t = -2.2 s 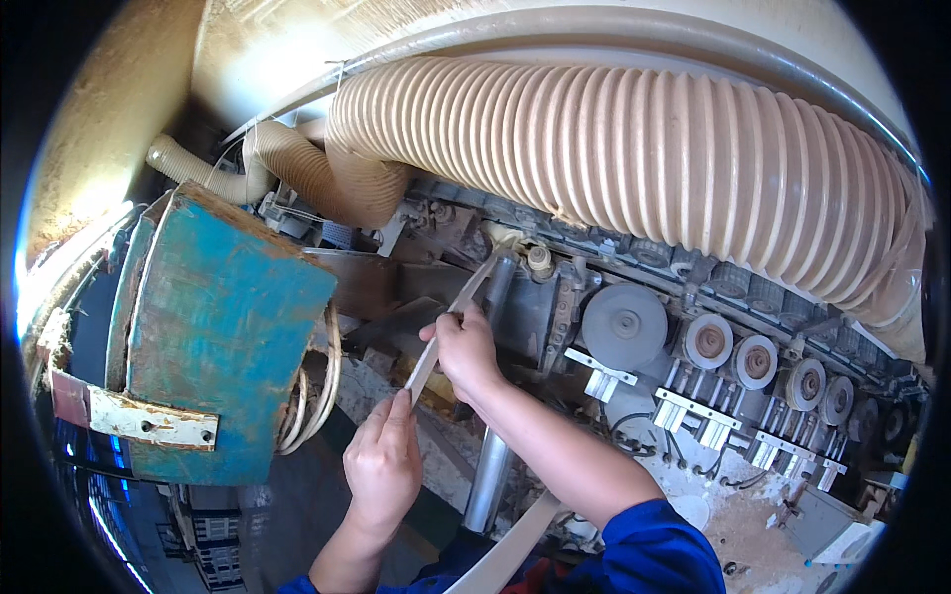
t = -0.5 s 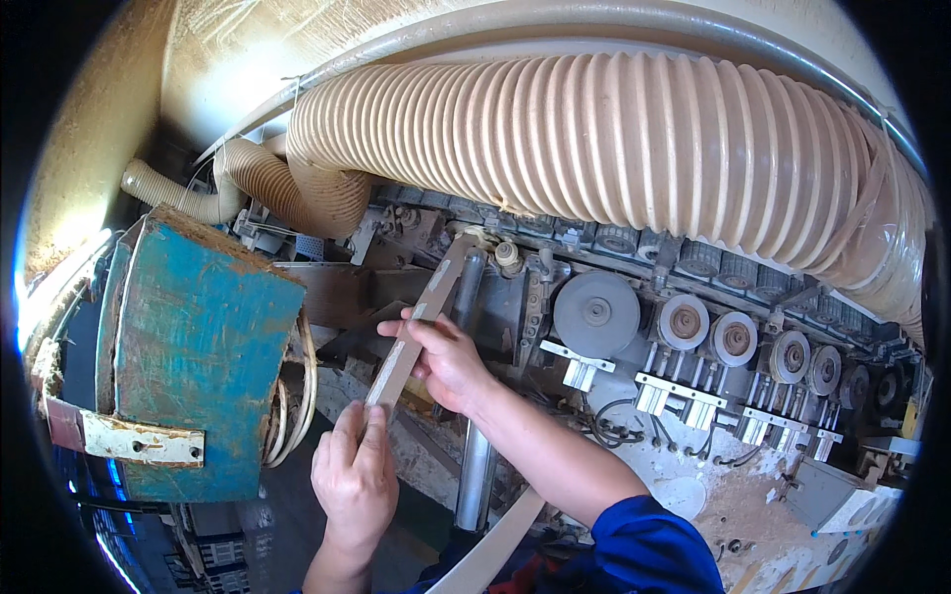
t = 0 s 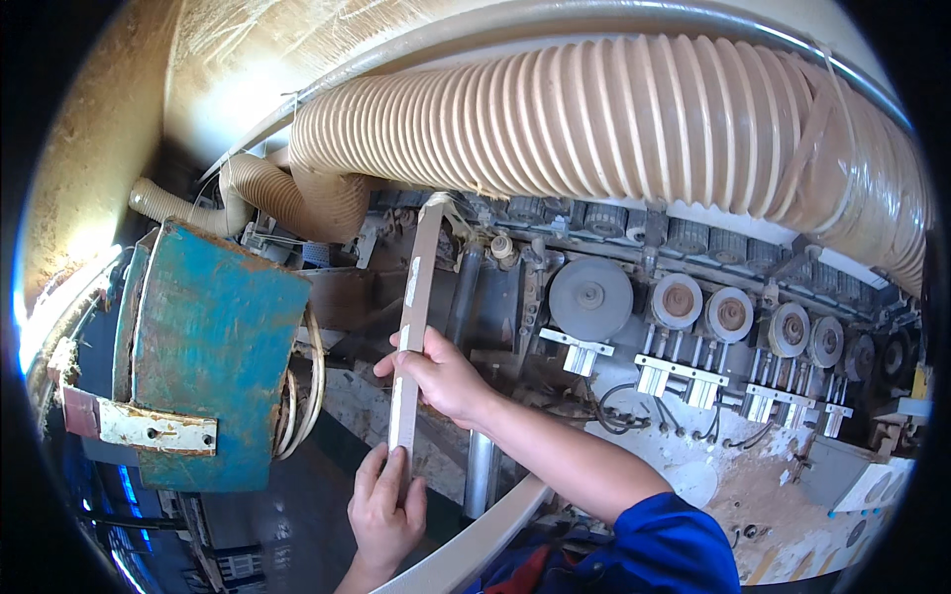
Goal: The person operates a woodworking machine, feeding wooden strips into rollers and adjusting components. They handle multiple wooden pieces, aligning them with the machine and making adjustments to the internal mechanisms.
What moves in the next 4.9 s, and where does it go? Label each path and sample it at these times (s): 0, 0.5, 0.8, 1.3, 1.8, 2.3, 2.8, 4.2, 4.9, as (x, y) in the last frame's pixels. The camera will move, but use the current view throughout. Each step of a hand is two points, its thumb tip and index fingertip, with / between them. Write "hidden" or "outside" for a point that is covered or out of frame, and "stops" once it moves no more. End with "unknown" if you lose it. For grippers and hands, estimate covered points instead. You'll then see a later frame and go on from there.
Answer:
wooden stick with white marks: (412, 334) (450, 325) (489, 327) (587, 327) (682, 531) (689, 567) (779, 463) (749, 479) (713, 519)
left hand: (419, 483)/(397, 452) (444, 540)/(432, 515) (455, 566)/(441, 535) (447, 576)/(432, 545) (386, 557)/(344, 509) (431, 529)/(371, 499) (409, 538)/(376, 513) (411, 522)/(336, 489) (457, 532)/(445, 492)
right hand: (399, 352)/(393, 341) (461, 379)/(466, 367) (503, 346)/(502, 323) (627, 379)/(626, 346) (652, 577)/(669, 564) (726, 534)/(745, 524) (790, 449)/(793, 442) (768, 471)/(761, 459) (687, 582)/(695, 566)

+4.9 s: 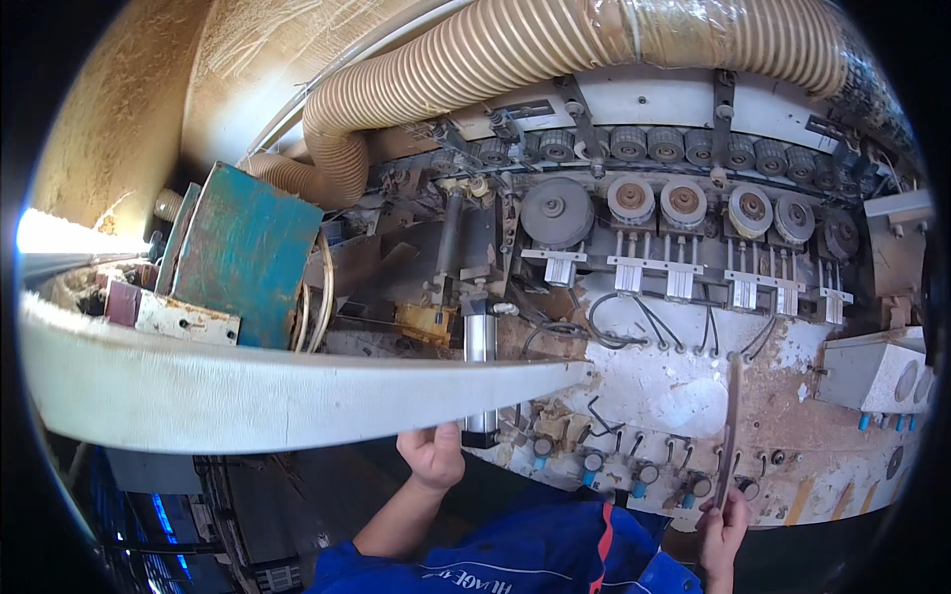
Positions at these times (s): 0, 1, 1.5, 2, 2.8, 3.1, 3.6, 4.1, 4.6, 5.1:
wooden stick with white marks: (730, 434) (495, 258) (435, 255) (405, 222) (474, 180) (445, 188) (394, 168) (375, 227) (379, 239) (387, 240)
left hand: (451, 426)/(439, 387) (488, 323)/(475, 282) (460, 348)/(404, 272) (400, 235)/(395, 209) (491, 190)/(492, 158) (449, 166)/(444, 152) (386, 142)/(391, 133) (338, 265)/(335, 237) (361, 252)/(359, 230) (361, 253)/(363, 236)
right hand: (714, 509)/(720, 490) (548, 325)/(543, 286) (433, 229)/(434, 229) (408, 187)/(414, 200) (466, 164)/(460, 181) (448, 165)/(447, 173) (422, 148)/(426, 160) (375, 196)/(402, 192) (392, 201)/(414, 200) (396, 208)/(420, 200)

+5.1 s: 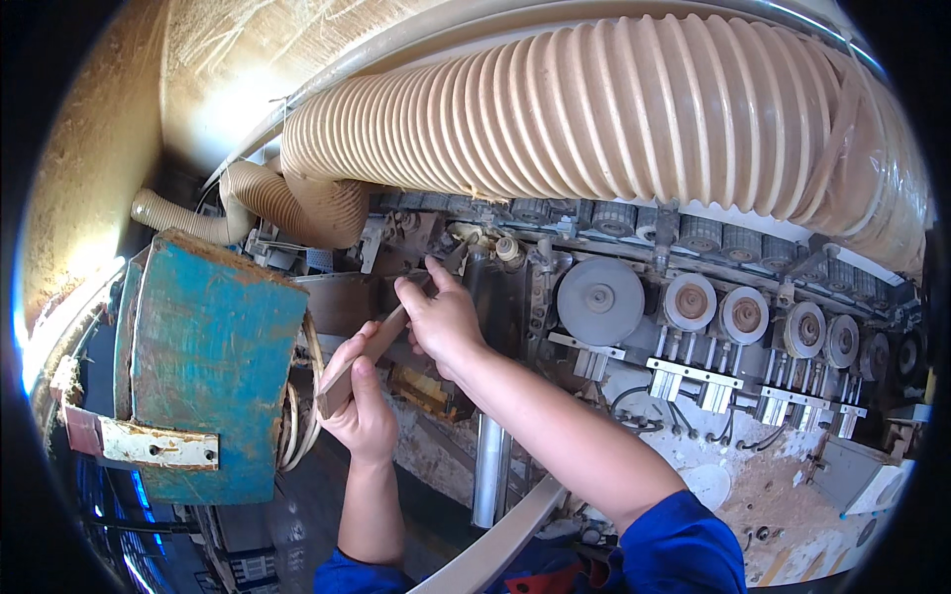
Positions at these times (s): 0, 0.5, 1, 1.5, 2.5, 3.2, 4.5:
wooden stick with white marks: (389, 330) (391, 335) (377, 305) (398, 244) (354, 401) (676, 582) (691, 575)
left hand: (358, 362)/(360, 337) (372, 380)/(370, 362) (353, 312)/(327, 294) (365, 241)/(357, 202) (371, 513)/(228, 423) (422, 551)/(411, 520) outside/(571, 587)
right hand: (400, 281)/(429, 261) (408, 297)/(439, 270) (407, 269)/(415, 251) (428, 229)/(418, 223) (373, 352)/(358, 325) (690, 562)/(686, 556) (714, 560)/(689, 573)

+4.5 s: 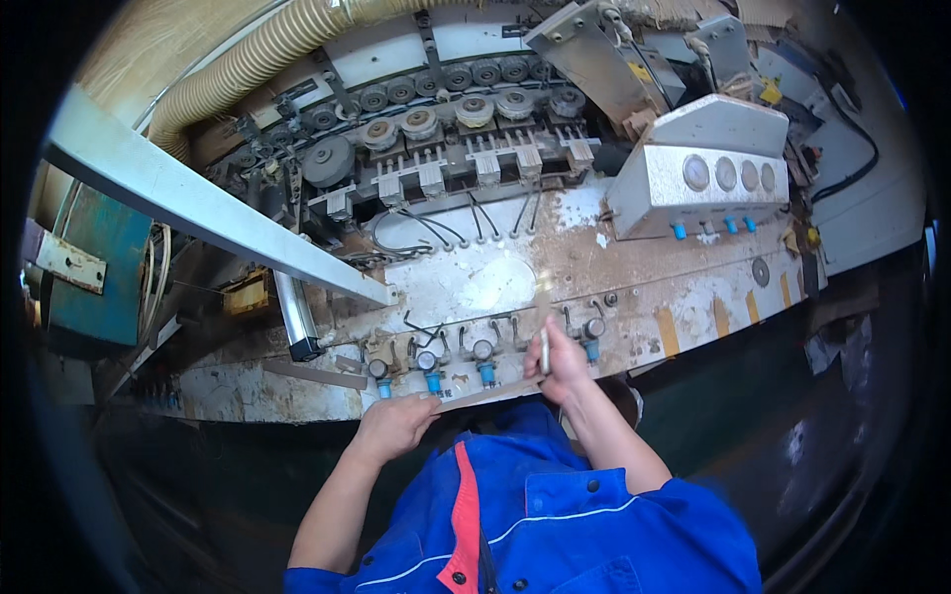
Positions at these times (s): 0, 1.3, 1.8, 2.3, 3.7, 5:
wooden stick with white marks: (544, 336) (382, 379) (456, 333) (457, 294) (454, 286) (450, 296)
left hand: (433, 417)/(433, 405) (386, 449)/(386, 431) (258, 302)/(255, 295) (272, 186)/(266, 163) (266, 186)/(269, 173) (259, 321)/(264, 315)
right hand: (552, 308)/(538, 333) (382, 418)/(373, 417) (448, 342)/(442, 351) (450, 303)/(446, 313) (446, 293)/(441, 302) (443, 306)/(438, 315)

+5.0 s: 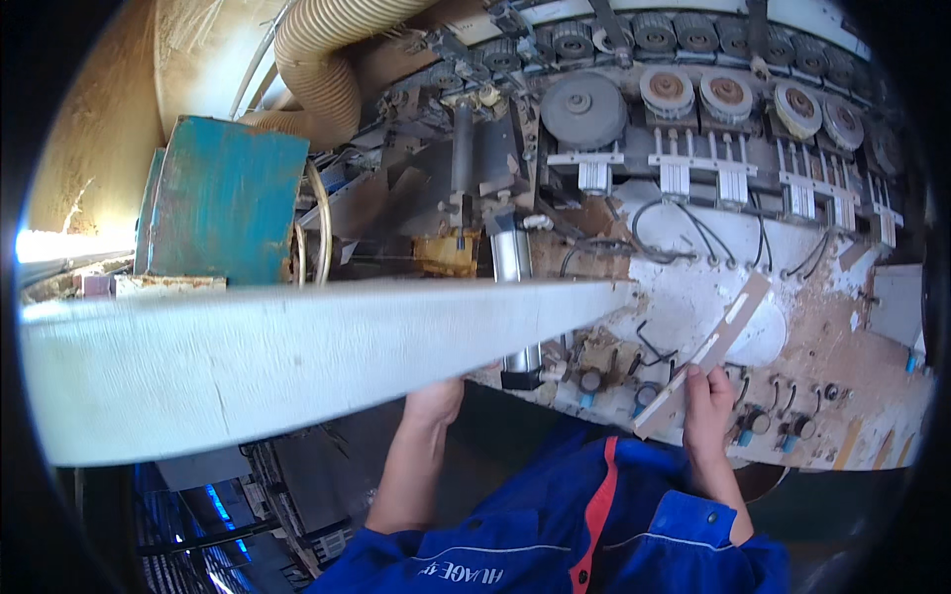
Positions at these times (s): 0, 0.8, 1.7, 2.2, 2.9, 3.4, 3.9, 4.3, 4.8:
wooden stick with white marks: (704, 356) (555, 464) (439, 270) (440, 199) (450, 148) (458, 135) (474, 126) (492, 112) (473, 129)
left hand: (464, 337)/(471, 325) (457, 470)/(462, 460) (425, 449)/(429, 441) (397, 434)/(403, 427) stops
right hand: (693, 366)/(683, 372) (538, 477)/(541, 464) (442, 289)/(443, 277) (440, 224)/(452, 207) (441, 189)/(454, 182) (449, 160)/(463, 152) (453, 160)/(468, 148) (480, 140)/(488, 127) (468, 162)/(466, 154)

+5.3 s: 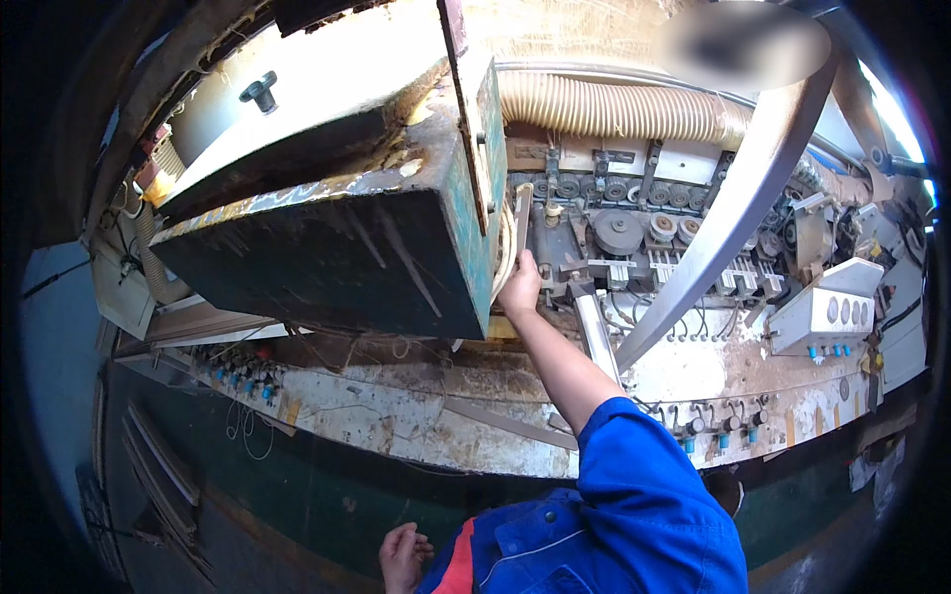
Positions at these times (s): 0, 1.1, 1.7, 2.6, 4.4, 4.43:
wooden stick with white marks: (522, 226) (539, 429) (448, 463) (404, 487) (382, 508) (381, 509)
thin tapered brown wooden strip: (510, 425) (510, 425) (510, 425) (502, 430) (510, 250) (509, 248)
left hand: (409, 530)/(413, 524) (484, 505)/(482, 507) (463, 493)/(468, 477) (419, 509)/(424, 503) (401, 518)/(403, 517) (400, 519)/(403, 518)
right hand: (513, 262)/(511, 257) (527, 501)/(536, 469) (478, 517)/(478, 479) (546, 456)/(555, 440) (502, 265)/(496, 278) (502, 266)/(496, 279)

